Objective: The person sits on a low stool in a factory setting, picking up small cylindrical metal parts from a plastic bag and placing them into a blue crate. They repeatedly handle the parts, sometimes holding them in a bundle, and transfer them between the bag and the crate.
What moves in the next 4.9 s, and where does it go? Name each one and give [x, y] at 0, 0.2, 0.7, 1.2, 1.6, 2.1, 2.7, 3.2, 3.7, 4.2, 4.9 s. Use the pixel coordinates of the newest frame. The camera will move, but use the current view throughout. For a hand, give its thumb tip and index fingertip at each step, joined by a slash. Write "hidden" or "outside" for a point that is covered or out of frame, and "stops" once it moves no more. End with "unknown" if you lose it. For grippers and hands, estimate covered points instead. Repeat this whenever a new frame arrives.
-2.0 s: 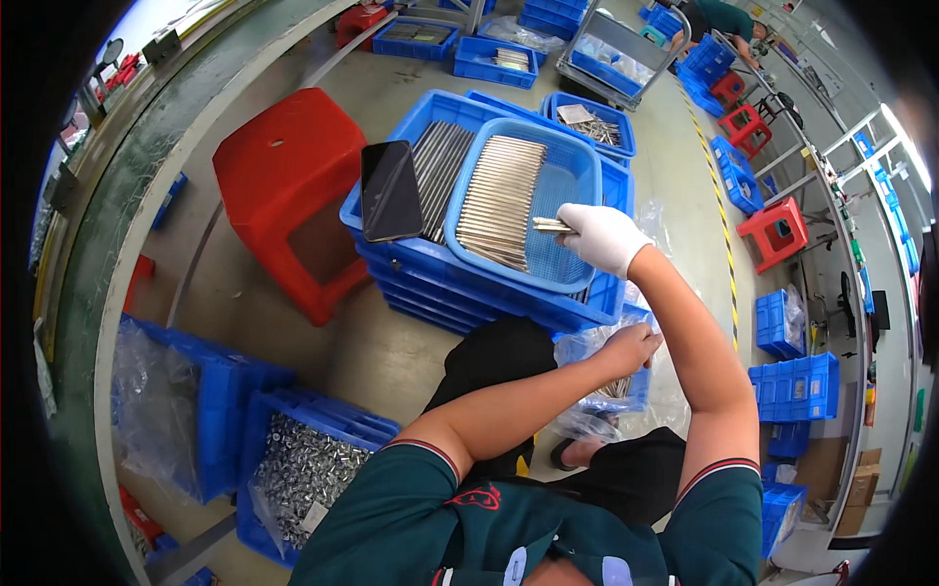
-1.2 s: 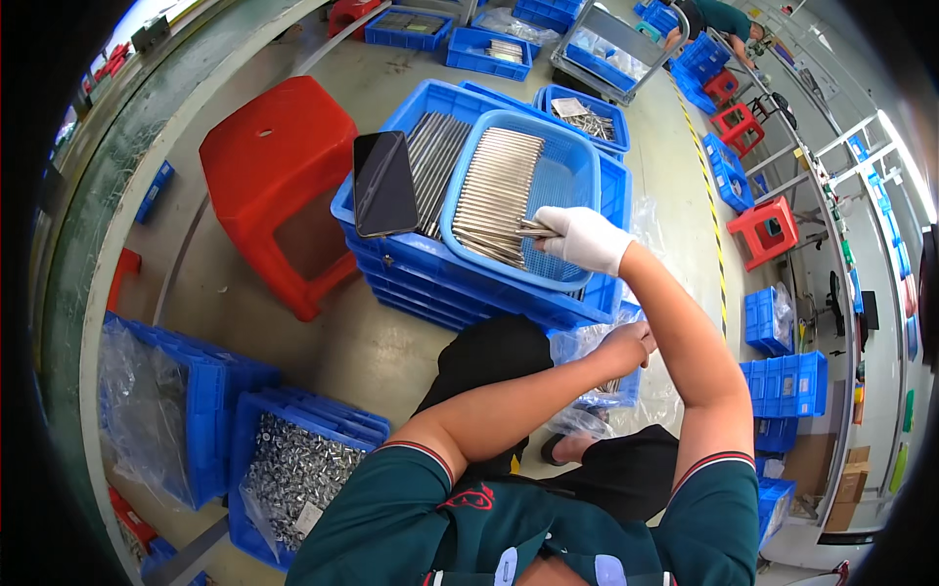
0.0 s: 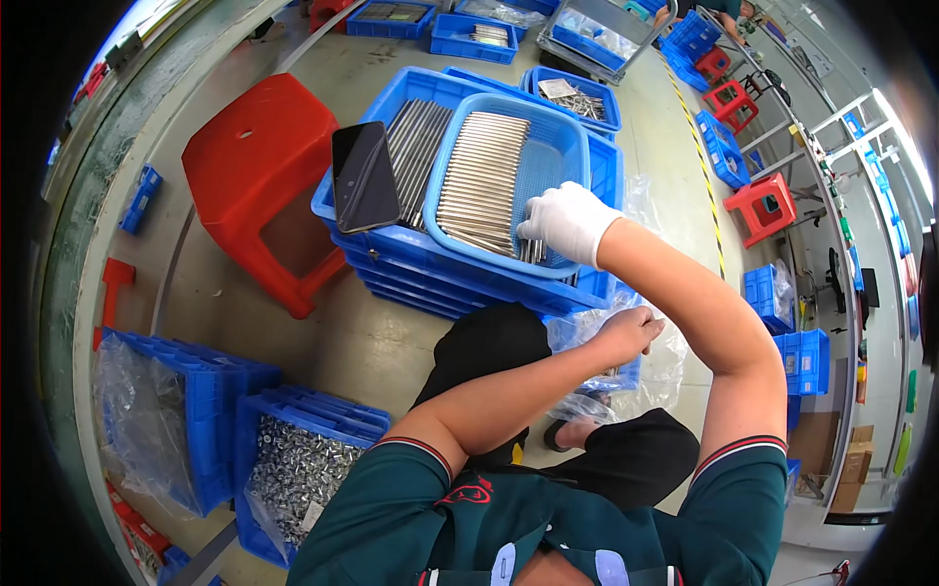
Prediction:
left hand: [662, 322]/[649, 337] [662, 324]/[649, 337] [661, 328]/[652, 337] [660, 328]/[649, 339] [660, 329]/[650, 338] [650, 333]/[646, 345] [649, 350]/[645, 349] [659, 341]/[648, 346] [656, 334]/[646, 340] [650, 319]/[645, 323] [645, 331]/[642, 339]
right hand: [553, 231]/[534, 232] [549, 230]/[529, 230] [548, 209]/[533, 207] [550, 215]/[519, 207] [551, 215]/[521, 206] [539, 233]/[516, 221] [527, 239]/[524, 221] [554, 217]/[546, 214] [605, 200]/[606, 182] [634, 336]/[631, 332] [570, 355]/[568, 354]

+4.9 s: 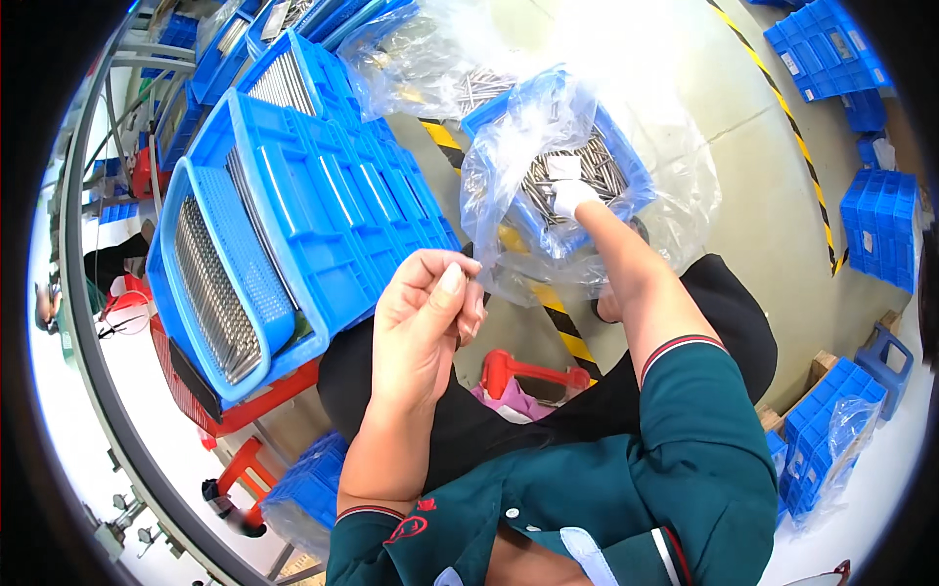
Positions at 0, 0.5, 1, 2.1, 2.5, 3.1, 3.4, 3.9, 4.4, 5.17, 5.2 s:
handful of shiny metal rods: hidden hidden hidden hidden hidden [554, 173] [581, 144] [532, 220] [474, 256] [479, 246] [477, 245]
left hand: [451, 268]/[471, 269] [454, 266]/[470, 266] [458, 273]/[474, 273] [454, 296]/[474, 299] [448, 298]/[468, 298] [433, 294]/[457, 299] [422, 280]/[448, 283] [417, 262]/[444, 267] [412, 270]/[439, 282] [437, 267]/[445, 272] [427, 264]/[439, 268]
right hand: [557, 201]/[557, 197] [540, 203]/[544, 197] [538, 208]/[542, 207] [553, 209]/[556, 200] [552, 208]/[553, 202] [557, 187]/[560, 177] [578, 152]/[589, 168] [523, 258]/[541, 240] [484, 283]/[498, 255] [490, 271]/[518, 249] [493, 268]/[520, 247]

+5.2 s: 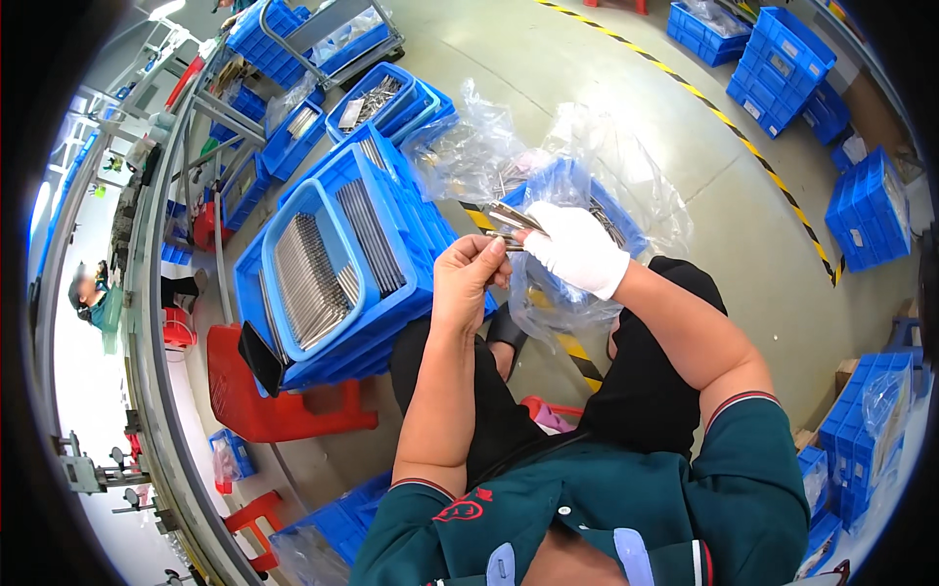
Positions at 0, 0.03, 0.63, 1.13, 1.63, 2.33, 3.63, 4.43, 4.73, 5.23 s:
handful of shiny metal rods: [515, 227] [514, 226] [512, 242] [521, 241] [519, 248] [520, 250] [519, 248] [523, 257] stops
left hand: [492, 238]/[495, 248] [486, 235]/[492, 245] [487, 238]/[489, 245] [467, 228]/[478, 236] [480, 238]/[486, 246] [484, 247]/[488, 247] [481, 244]/[491, 241] [484, 241]/[489, 244] [494, 250]/[495, 253] [494, 246]/[495, 251]
right hand: [522, 236]/[537, 232] [523, 234]/[538, 231] [520, 248]/[538, 240] [522, 247]/[534, 257] [518, 254]/[531, 264] [520, 256]/[530, 269] [520, 252]/[528, 263] [522, 259]/[538, 271] [521, 263]/[533, 265] [519, 262]/[530, 264]

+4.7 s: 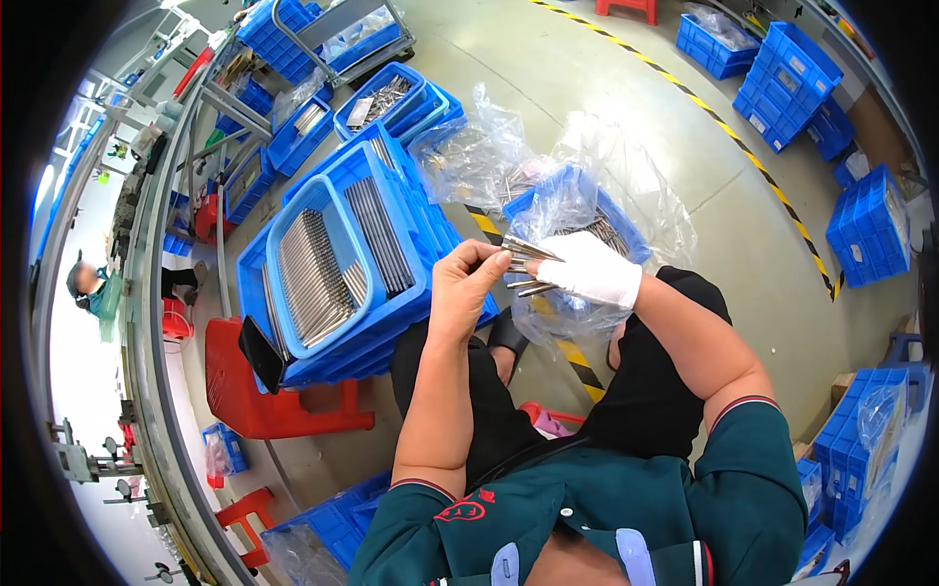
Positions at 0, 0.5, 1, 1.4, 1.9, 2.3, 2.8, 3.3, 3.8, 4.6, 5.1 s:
handful of shiny metal rods: [533, 265] [533, 264] [540, 260] [532, 277] [531, 281] [531, 275] [532, 290] [529, 290] [519, 294] [539, 253] [536, 246]
left hand: [505, 255]/[504, 258] [505, 251]/[504, 256] [484, 244]/[487, 245] [498, 254]/[502, 256] [504, 259]/[504, 263] [475, 242]/[478, 247] [502, 255]/[504, 256] [497, 250]/[502, 255] [510, 239]/[525, 254] [520, 225]/[548, 212] [501, 223]/[517, 234]
right hand: [530, 269]/[542, 271] [529, 267]/[539, 270] [537, 265]/[553, 276] [529, 279]/[549, 291] [527, 284]/[546, 292] [527, 280]/[547, 289] [525, 293]/[547, 300] [524, 290]/[545, 297] [516, 306]/[528, 313] [533, 205]/[537, 214] [537, 196]/[529, 225]

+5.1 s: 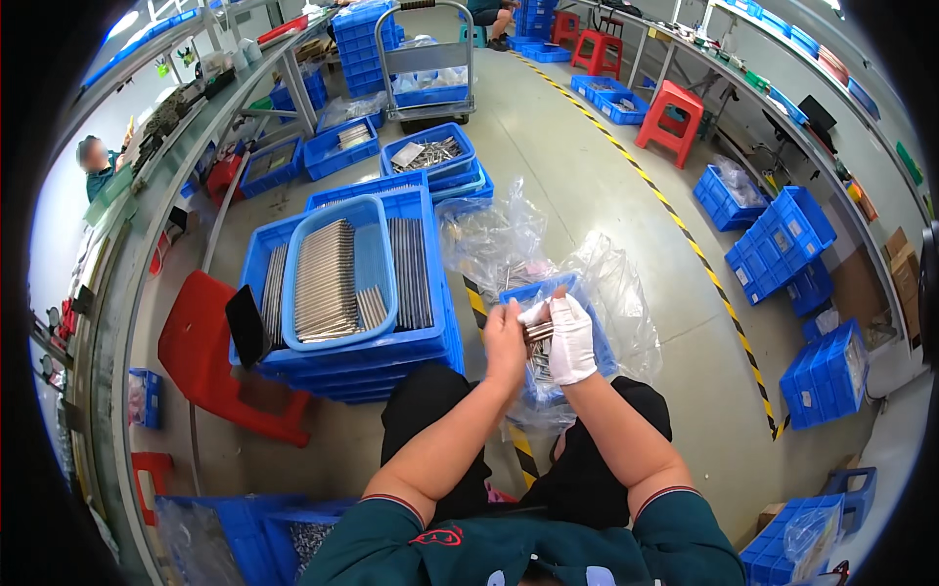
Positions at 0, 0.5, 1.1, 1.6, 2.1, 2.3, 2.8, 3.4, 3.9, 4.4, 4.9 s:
handful of shiny metal rods: [538, 331] [527, 360] [528, 323] [528, 320] [532, 322] [534, 320] [538, 319] stops
left hand: [514, 303]/[523, 317] [526, 311]/[520, 318] [485, 289]/[491, 301] [493, 299]/[505, 311] [496, 303]/[506, 315] [496, 303]/[507, 314] [502, 308]/[511, 319] [512, 316]/[520, 324] [507, 317]/[518, 322] [513, 322]/[524, 326] [517, 324]/[518, 331]
right hand: [557, 291]/[541, 312] [526, 344]/[515, 368] [533, 329]/[527, 346] [536, 329]/[536, 346] [536, 327]/[539, 336] [539, 324]/[544, 331] [544, 324]/[549, 325] stops

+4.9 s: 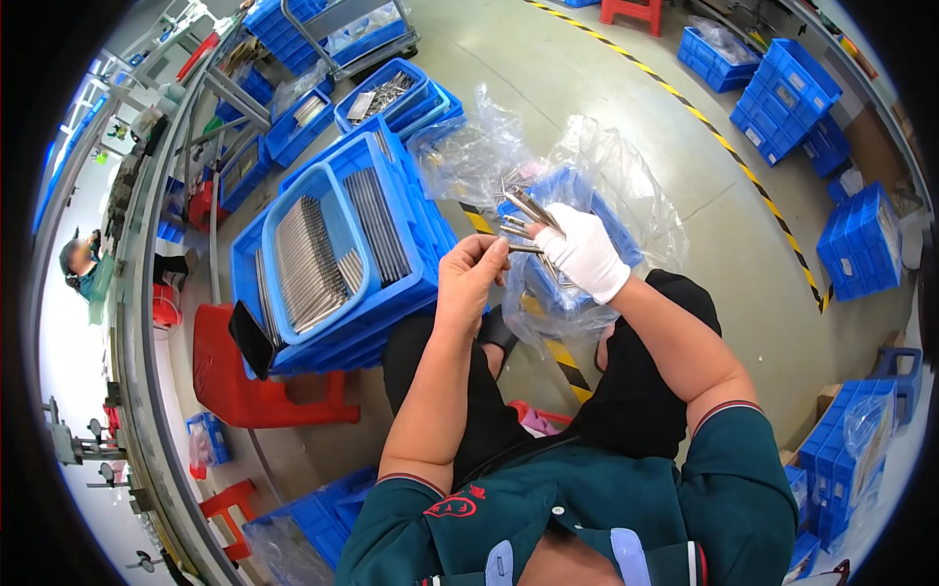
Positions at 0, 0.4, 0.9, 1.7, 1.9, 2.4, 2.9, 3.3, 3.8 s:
handful of shiny metal rods: [531, 224] [533, 227] [528, 237] [534, 245] stops
right hand: [536, 228]/[543, 230] [539, 231]/[549, 234] [532, 241]/[546, 241] [540, 253]/[544, 252] stops

